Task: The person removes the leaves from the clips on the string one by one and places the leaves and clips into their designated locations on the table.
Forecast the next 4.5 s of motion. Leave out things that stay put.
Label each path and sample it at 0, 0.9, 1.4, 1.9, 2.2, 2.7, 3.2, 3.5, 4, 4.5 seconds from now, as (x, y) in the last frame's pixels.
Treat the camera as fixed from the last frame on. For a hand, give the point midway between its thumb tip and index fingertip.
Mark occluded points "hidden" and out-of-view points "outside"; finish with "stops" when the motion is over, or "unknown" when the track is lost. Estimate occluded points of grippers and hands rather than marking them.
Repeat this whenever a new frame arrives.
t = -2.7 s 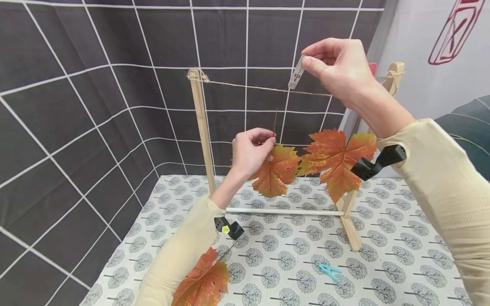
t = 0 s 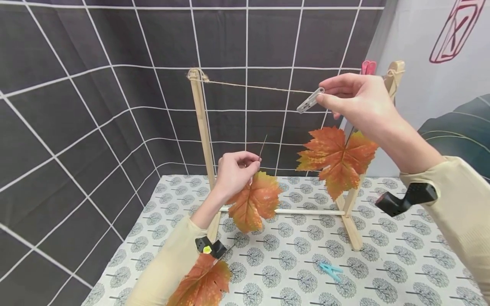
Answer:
gray-white clothespin: (310, 101) (313, 115) (320, 128) (325, 143) (328, 151) (330, 165) (337, 172) (340, 178) (341, 189) (344, 197)
orange maple leaf: (253, 200) (248, 206) (244, 211) (240, 218) (236, 221) (230, 227) (226, 235) (223, 240) (217, 247) (210, 255)
left hand: (262, 162) (259, 169) (258, 174) (256, 181) (252, 184) (247, 191) (245, 199) (243, 204) (239, 210) (234, 217)
right hand: (323, 94) (326, 110) (334, 124) (339, 140) (342, 149) (345, 164) (351, 172) (355, 177) (354, 189) (356, 199)

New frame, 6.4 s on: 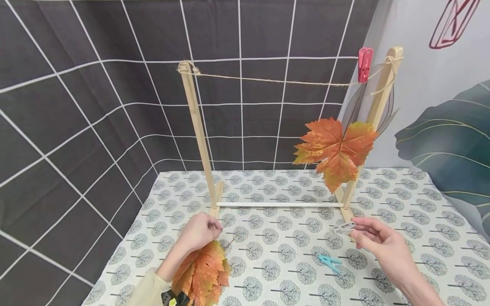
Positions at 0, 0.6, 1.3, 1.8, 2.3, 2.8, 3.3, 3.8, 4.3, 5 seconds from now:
gray-white clothespin: (342, 228) (343, 242) (345, 250) (346, 255) (347, 259) (348, 260) (348, 261) stops
left hand: (223, 234) (224, 240) (225, 243) (226, 245) (226, 248) (227, 249) stops
right hand: (355, 227) (356, 239) (356, 252) (358, 258) (359, 262) (360, 264) (361, 265) (362, 268) (362, 271) (362, 273)

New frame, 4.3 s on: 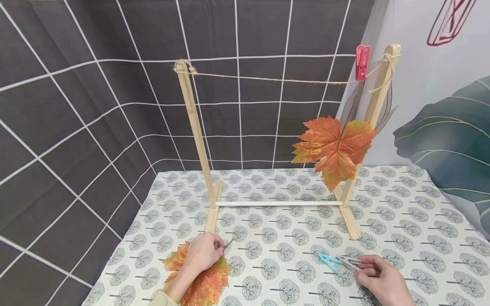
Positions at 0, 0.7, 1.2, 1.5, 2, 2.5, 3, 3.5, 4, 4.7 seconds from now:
left hand: (226, 251) (226, 252) (226, 251) (226, 252) (225, 244) (235, 223) (250, 196) (267, 179) (280, 166) (300, 150)
right hand: (361, 269) (361, 271) (361, 272) (360, 272) (360, 267) (367, 241) (371, 216) (375, 199) (377, 175) (382, 141)

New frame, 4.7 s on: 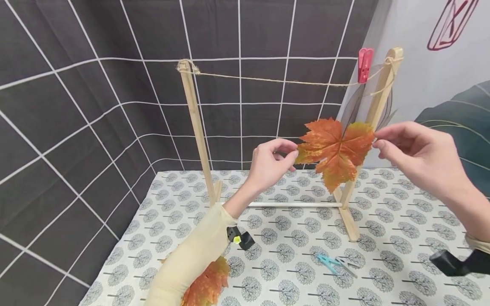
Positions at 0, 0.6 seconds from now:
left hand: (301, 151) (313, 143)
right hand: (383, 143) (392, 108)

